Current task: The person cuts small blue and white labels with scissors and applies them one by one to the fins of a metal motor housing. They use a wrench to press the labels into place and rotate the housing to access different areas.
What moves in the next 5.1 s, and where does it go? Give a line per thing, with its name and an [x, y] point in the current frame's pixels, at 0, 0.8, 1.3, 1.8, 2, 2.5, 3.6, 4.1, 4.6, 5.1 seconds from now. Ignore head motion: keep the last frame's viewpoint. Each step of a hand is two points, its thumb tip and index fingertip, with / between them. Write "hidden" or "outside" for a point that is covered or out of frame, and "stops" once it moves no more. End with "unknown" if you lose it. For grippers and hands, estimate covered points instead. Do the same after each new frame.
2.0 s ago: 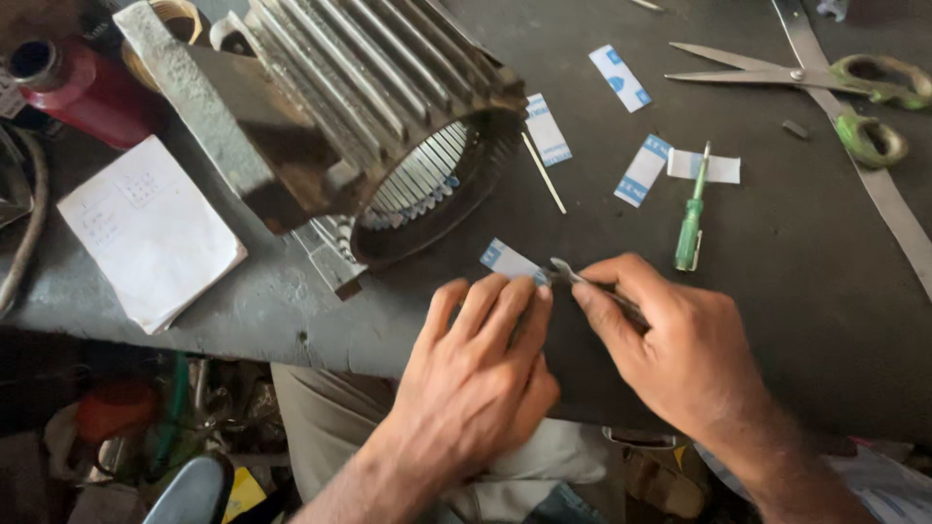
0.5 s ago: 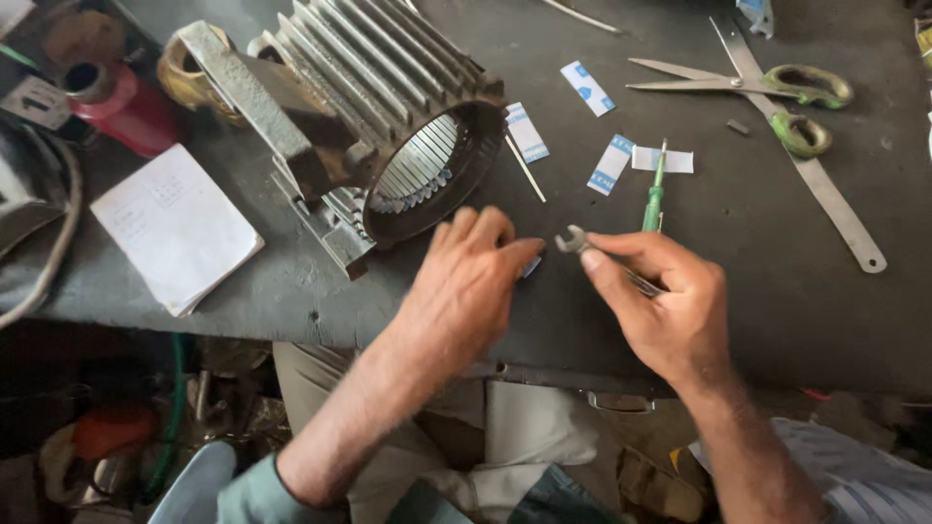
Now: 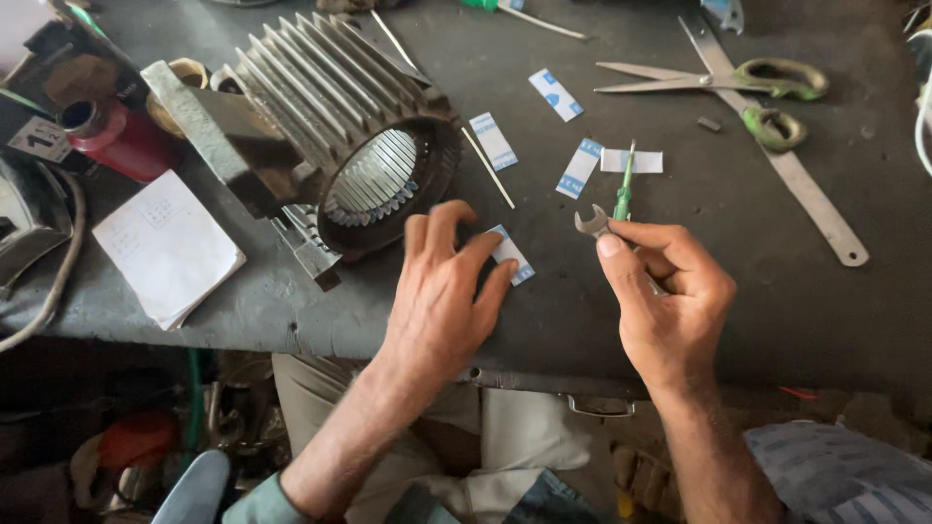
small steel wrench: [635, 259] [626, 268] [595, 295] [595, 288] [597, 289] [633, 263] hidden hidden hidden hidden
blue and white label: [508, 255] [516, 242] [520, 244] [513, 248] [509, 242] [529, 264] [520, 349] [542, 384] [544, 390] [546, 397]
left hand: [508, 270]/[496, 236] [526, 309]/[534, 275] [518, 330]/[527, 278] [519, 327]/[524, 277] [512, 323]/[516, 243] [499, 279]/[539, 237] [455, 393]/[465, 376] [468, 437]/[475, 422] stops
right hand: [610, 243]/[612, 231] [600, 242]/[606, 229] [562, 290]/[562, 266] [562, 273]/[569, 258] [561, 284]/[570, 269] [609, 244]/[614, 224] [585, 354]/[553, 311] [567, 385]/[556, 342] [607, 351]/[596, 331] [563, 394]/[550, 357]

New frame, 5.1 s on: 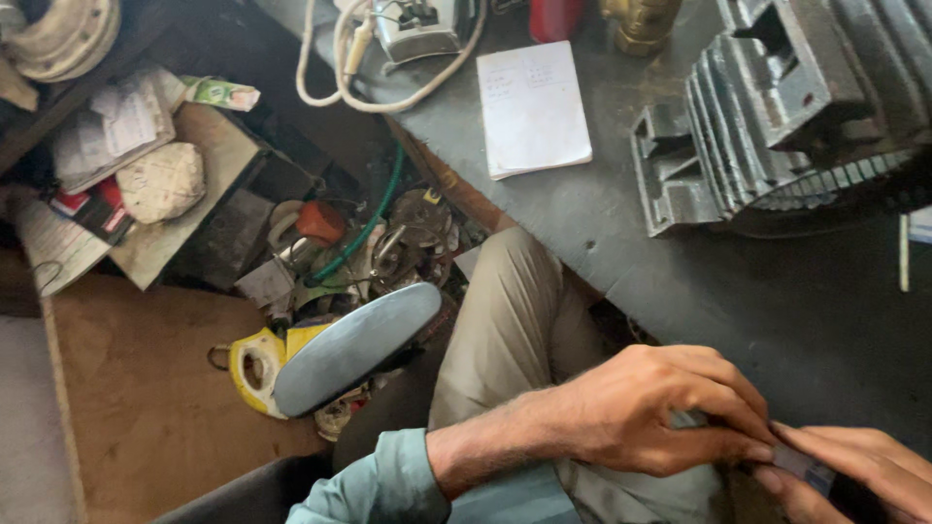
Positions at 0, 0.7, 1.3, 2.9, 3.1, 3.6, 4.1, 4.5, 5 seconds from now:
blue and white label: [799, 466] [823, 245] hidden [826, 218] hidden hidden hidden hidden hidden
left hand: [747, 457]/[749, 445] [790, 190]/[816, 128] outside outside outside outside outside outside outside
right hand: [768, 466]/[783, 425] [822, 262]/[848, 252] [797, 200]/[827, 195] [785, 223]/[842, 202] [791, 219]/[823, 199] [789, 215]/[822, 199] [796, 205]/[819, 192] [801, 205]/[830, 192] [813, 196]/[838, 187]

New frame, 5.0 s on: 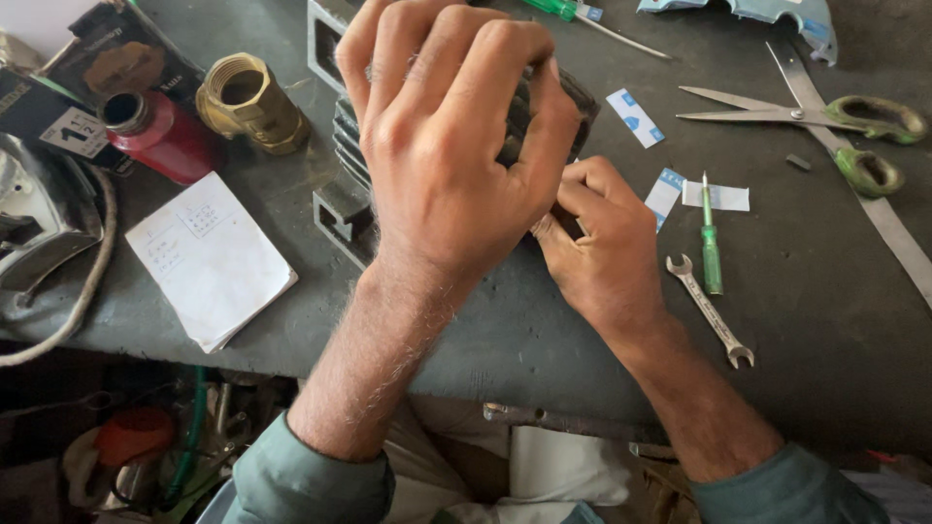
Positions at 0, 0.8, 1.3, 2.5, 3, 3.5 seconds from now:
left hand: [537, 71]/[537, 50] [532, 80]/[542, 71] [528, 106]/[548, 82] [468, 273]/[412, 198] [522, 494]/[519, 467] [547, 467]/[540, 446]
right hand: [519, 208]/[532, 191] [529, 207]/[534, 186] [529, 204]/[540, 182] [615, 204]/[615, 201] unknown

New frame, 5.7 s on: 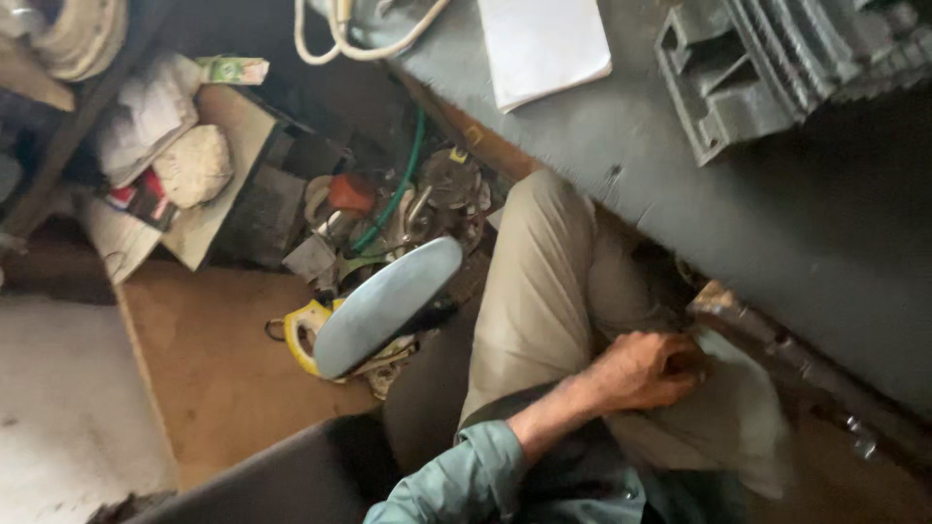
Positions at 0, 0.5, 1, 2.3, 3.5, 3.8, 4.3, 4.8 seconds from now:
blue and white label: [920, 71] [920, 71] [920, 71] outside outside outside outside outside
left hand: [699, 381]/[700, 360] [615, 328]/[611, 329] [625, 333]/[621, 320] outside outside outside outside outside

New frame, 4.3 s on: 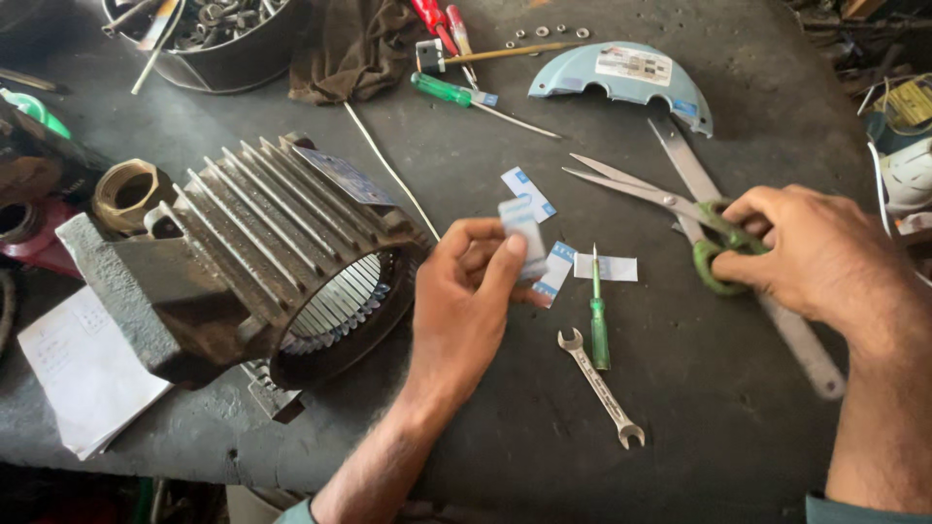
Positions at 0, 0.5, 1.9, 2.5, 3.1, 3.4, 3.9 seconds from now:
green-handled scissors: [674, 202] [628, 156] [572, 260] [573, 259] [567, 258] stops
blue and white label: [523, 237] [537, 155] [490, 135] [488, 137] [491, 144] stops
left hand: [519, 240]/[525, 233] [537, 176]/[533, 155] [499, 166]/[500, 145] [498, 166]/[501, 144] [499, 165]/[506, 161] stops
right hand: [727, 272]/[743, 232] [597, 261]/[595, 236] [557, 335]/[570, 340] [559, 336]/[572, 338] [546, 333]/[562, 334] [548, 336]/[560, 334] [545, 334]/[557, 339]

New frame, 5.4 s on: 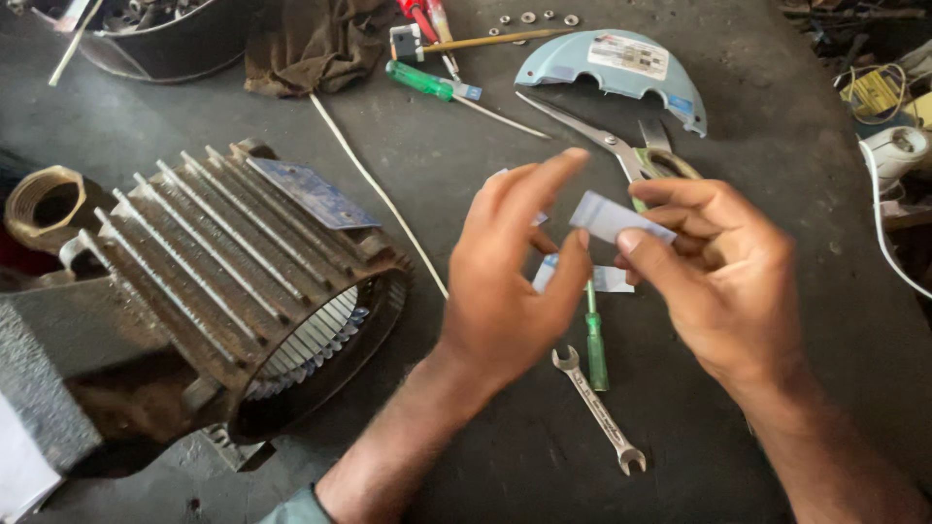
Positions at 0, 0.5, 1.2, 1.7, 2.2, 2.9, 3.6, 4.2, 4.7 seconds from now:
blue and white label: [622, 224] [660, 228] [676, 259] [653, 249] [643, 255] [610, 241] [602, 283] [639, 232] [665, 250]
left hand: [585, 239]/[577, 169] [596, 243]/[618, 226] [602, 263]/[619, 249] [599, 246]/[610, 258] [598, 248]/[601, 249] [588, 249]/[582, 231] [600, 261]/[605, 244] [581, 245]/[593, 229] [594, 262]/[614, 247]
right hand: [632, 240]/[635, 197] [652, 238]/[649, 213] [641, 251]/[654, 243] [632, 252]/[635, 238] [619, 261]/[625, 245] [624, 263]/[632, 235] [631, 255]/[628, 242] [631, 244]/[643, 227] [640, 259]/[642, 244]

